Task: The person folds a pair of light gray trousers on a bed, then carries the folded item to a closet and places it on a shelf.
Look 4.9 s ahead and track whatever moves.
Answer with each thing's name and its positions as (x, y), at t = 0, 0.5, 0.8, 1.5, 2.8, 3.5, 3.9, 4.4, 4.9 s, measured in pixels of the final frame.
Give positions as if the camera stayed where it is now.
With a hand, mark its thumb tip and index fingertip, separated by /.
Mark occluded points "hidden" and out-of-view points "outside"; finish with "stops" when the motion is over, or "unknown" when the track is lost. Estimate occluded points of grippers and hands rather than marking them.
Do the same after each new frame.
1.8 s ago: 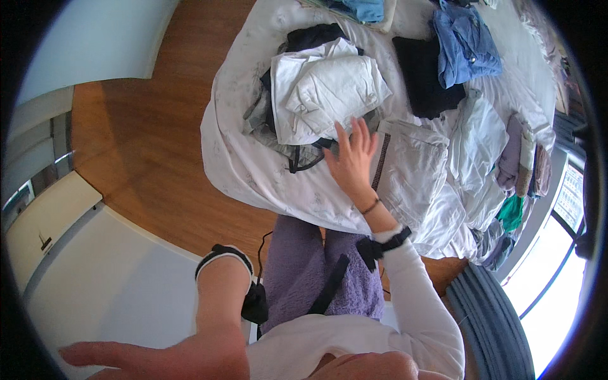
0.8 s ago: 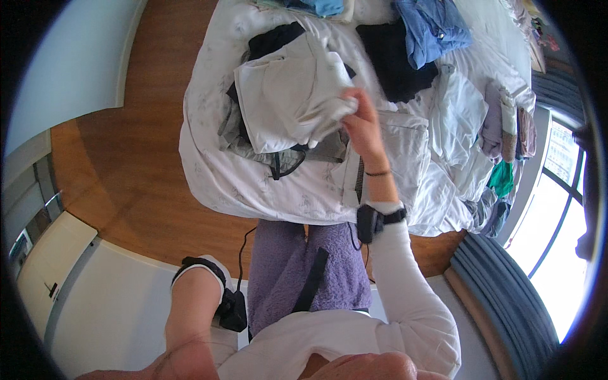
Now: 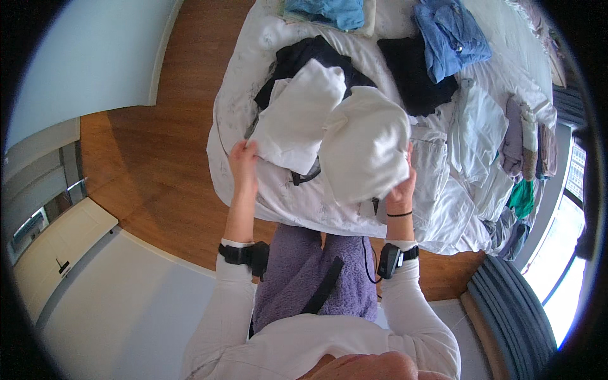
folded light gray trousers stack: (426, 176) (426, 176) (426, 176) (412, 184) (414, 256) (183, 334) (137, 296) (76, 265) (48, 230)
folded white garment: (366, 144) (361, 175) (321, 155) (334, 167) (334, 167) (334, 167) (334, 167) hidden hidden
folded white garment: (299, 116) (337, 104) (337, 104) (337, 104) (337, 104) (337, 104) hidden hidden hidden
left hand: (259, 144)/(254, 140) (331, 184)/(322, 148) (285, 161)/(281, 140) (388, 183)/(376, 170) (389, 287)/(385, 262) (204, 338)/(199, 313) (155, 325)/(154, 304) (84, 283)/(87, 269) (49, 242)/(53, 230)
right hand: (394, 159)/(396, 141) (382, 187)/(371, 174) (369, 167)/(362, 157) (418, 182)/(445, 175) (406, 269)/(428, 241) (189, 336)/(159, 329) (127, 287)/(139, 265) (70, 253)/(81, 245) (45, 222)/(47, 206)

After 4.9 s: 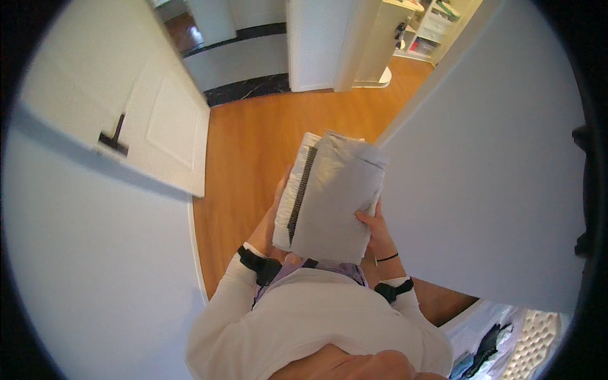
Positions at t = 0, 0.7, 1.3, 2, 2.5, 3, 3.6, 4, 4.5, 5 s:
folded light gray trousers stack: (331, 198) (331, 49) (420, 38) (474, 48) (498, 71) (517, 95) (482, 126) (477, 176) (459, 198) (449, 208)
left hand: (294, 187)/(309, 182) (311, 51)/(312, 52) (410, 29)/(414, 32) (467, 38)/(474, 45) (489, 55)/(495, 68) (509, 78)/(513, 87) (473, 78)/(474, 87) (440, 69)/(444, 80) stops
right hand: (360, 209)/(367, 188) (342, 55)/(361, 51) (422, 43)/(441, 54) (468, 46)/(475, 59) (491, 65)/(499, 81) (509, 87)/(513, 105) (480, 118)/(480, 134) (483, 174)/(475, 185) (463, 193)/(458, 209) (454, 208)/(448, 220)

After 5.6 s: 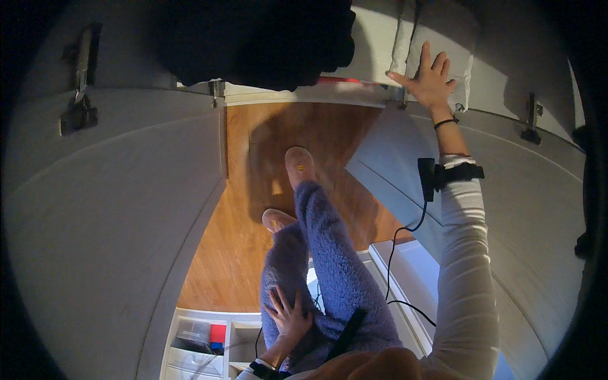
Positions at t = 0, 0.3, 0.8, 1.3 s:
folded light gray trousers stack: (437, 52) (436, 48) (438, 50) (432, 17)
right hand: (393, 76)/(426, 43) (419, 87)/(426, 44) (437, 92)/(439, 60) (474, 1)/outside

